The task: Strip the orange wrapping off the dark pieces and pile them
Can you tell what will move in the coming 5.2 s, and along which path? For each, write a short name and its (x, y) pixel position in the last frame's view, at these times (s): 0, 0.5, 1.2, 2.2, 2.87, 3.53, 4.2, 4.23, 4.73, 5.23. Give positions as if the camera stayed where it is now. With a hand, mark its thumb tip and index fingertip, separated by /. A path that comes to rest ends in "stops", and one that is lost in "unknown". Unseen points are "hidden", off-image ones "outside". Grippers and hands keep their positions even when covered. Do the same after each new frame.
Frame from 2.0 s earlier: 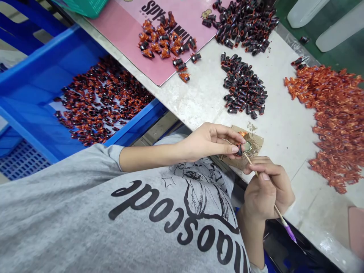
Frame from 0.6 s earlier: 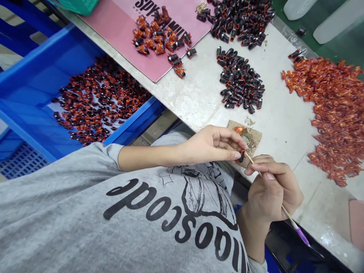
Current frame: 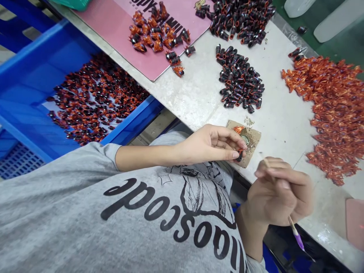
wooden stick with purple grip: (284, 205) (291, 192) (302, 172) (270, 152) (271, 161) (271, 183) (275, 169) (276, 168) (276, 164) (276, 160)
small dark plastic piece: (239, 156) (230, 144) (248, 129) (243, 122) (246, 135) (242, 152) (240, 145) (240, 144) (241, 144) (249, 146)
small orange plastic piece: hidden hidden (268, 135) (247, 122) (250, 131) (245, 155) (244, 139) (244, 139) (244, 141) (247, 140)
left hand: (240, 162)/(244, 149) (239, 146)/(238, 136) (253, 127)/(255, 119) (249, 129)/(248, 117) (250, 136)/(250, 119) (244, 151)/(239, 154) (250, 133)/(243, 132) (249, 131)/(243, 131) (256, 136)/(240, 133) (250, 136)/(243, 131)

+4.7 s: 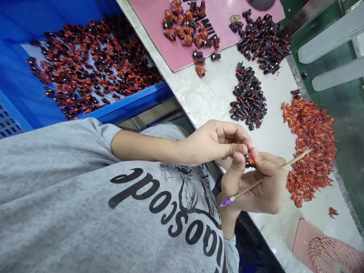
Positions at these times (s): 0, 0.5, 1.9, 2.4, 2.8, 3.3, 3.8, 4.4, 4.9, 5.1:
wooden stick with purple grip: (271, 184) (271, 181) (256, 183) (253, 182) (262, 178) (266, 183) (277, 199) (278, 204) (288, 209) (293, 206)
small dark plastic piece: hidden hidden hidden (233, 121) (231, 145) (235, 150) (238, 155) (239, 156) (233, 161) (236, 162)
left hand: (266, 160)/(246, 150) (259, 157)/(249, 149) (228, 100)/(230, 105) (232, 125)/(246, 118) (243, 145)/(245, 139) (245, 154)/(243, 146) (246, 159)/(241, 150) (247, 159)/(243, 151) (242, 173)/(239, 158) (245, 170)/(242, 159)

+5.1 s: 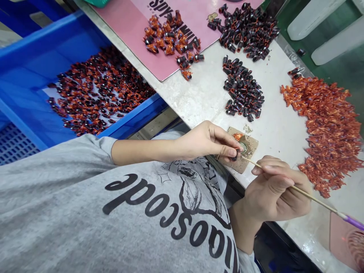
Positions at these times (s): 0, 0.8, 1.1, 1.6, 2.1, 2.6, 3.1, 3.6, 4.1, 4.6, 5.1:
wooden stick with purple grip: (301, 191) (302, 194) (350, 225) (320, 129) (353, 155) (297, 190) (282, 160) (276, 177) (270, 174) (277, 159) (301, 174)
small dark plastic piece: (235, 155) (238, 158) (237, 151) (215, 131) (216, 127) (254, 170) (244, 152) (248, 150) (250, 152) (251, 142) (265, 153)
small orange plastic piece: hidden hidden hidden hidden (338, 127) (272, 159) (263, 140) (264, 154) (254, 151) (254, 141) (269, 147)
left hand: (244, 161)/(242, 151) (245, 166)/(246, 153) (246, 159)/(240, 148) (225, 130)/(218, 124) (223, 126)/(220, 121) (261, 179)/(264, 163) (251, 153)/(252, 142) (252, 156)/(256, 149) (253, 153)/(254, 152) (263, 144)/(253, 142) (277, 139)/(266, 141)
right hand: (284, 172)/(262, 168) (283, 173)/(263, 169) outside/(344, 193) (303, 130)/(305, 127) (332, 126)/(326, 129) (268, 162)/(275, 156) (258, 144)/(267, 138) (261, 161)/(263, 147) (246, 156)/(248, 143) (247, 142)/(252, 136) (244, 146)/(275, 133)

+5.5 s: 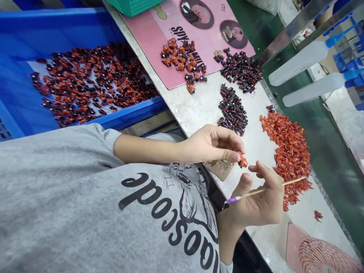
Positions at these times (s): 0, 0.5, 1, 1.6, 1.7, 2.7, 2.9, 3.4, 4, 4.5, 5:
wooden stick with purple grip: (266, 190) (269, 192) (258, 183) (249, 177) (249, 177) (262, 188) (264, 191) (262, 196) (267, 198) (266, 198) (294, 198)
small dark plastic piece: hidden hidden hidden hidden hidden (225, 154) (227, 156) (228, 158) (228, 162) (227, 163) (223, 156)
left hand: (246, 164)/(241, 155) (213, 104)/(206, 103) (214, 100)/(216, 95) (209, 100)/(222, 103) (208, 101)/(219, 105) (231, 155)/(231, 152) (232, 158)/(233, 153) (236, 158)/(234, 153) (232, 166)/(238, 160) (231, 166)/(238, 161) (229, 161)/(227, 153)
right hand: (243, 171)/(257, 161) (273, 184)/(262, 167) (252, 166)/(240, 161) (244, 163)/(229, 161) (244, 163)/(228, 163) (264, 176)/(244, 170) (262, 177)/(243, 169) (252, 175)/(239, 167) (259, 180)/(246, 170) (258, 181)/(243, 169) (286, 177)/(284, 179)

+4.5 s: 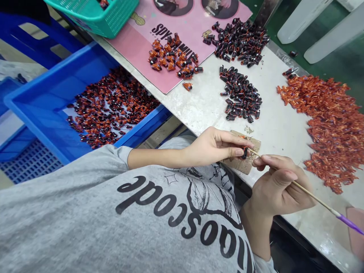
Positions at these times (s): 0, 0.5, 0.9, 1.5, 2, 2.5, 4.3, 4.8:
wooden stick with purple grip: (304, 190) (352, 180) (323, 150) (322, 181) (285, 173) (279, 178) hidden hidden
small dark plastic piece: (244, 153) (237, 147) (241, 148) (259, 156) (260, 150) (259, 150) hidden (264, 153)
small orange plastic piece: hidden hidden hidden (291, 162) (269, 149) (264, 151) hidden (269, 155)
left hand: (249, 156)/(256, 148) (245, 151)/(242, 142) (248, 152)/(247, 145) (266, 160)/(265, 151) (267, 153)/(267, 142) (262, 156)/(271, 145) (253, 169)/(246, 145) (258, 178)/(247, 163)
right hand: (287, 168)/(264, 158) (333, 155)/(331, 157) (304, 145)/(309, 141) (294, 159)/(299, 157) (263, 151)/(273, 149) (251, 155)/(266, 146) unknown

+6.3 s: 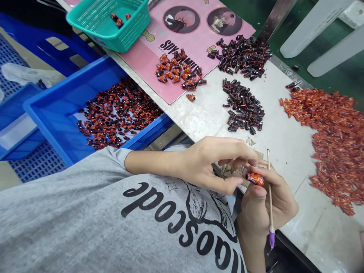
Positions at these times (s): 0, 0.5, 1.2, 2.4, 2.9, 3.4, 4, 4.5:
wooden stick with purple grip: (265, 196) (264, 192) (263, 190) (269, 192) (267, 190) (270, 188) (307, 207) (268, 200)
small dark plastic piece: (251, 177) (245, 170) (242, 173) (248, 176) (248, 175) hidden hidden hidden
small orange plastic piece: (257, 179) (249, 170) (246, 171) (251, 174) (252, 172) (218, 119) hidden hidden
left hand: (244, 183)/(252, 174) (243, 175)/(246, 168) (241, 177)/(241, 173) (244, 181)/(249, 172) (243, 179)/(247, 173) (215, 122)/(219, 122) (205, 101)/(205, 95) unknown

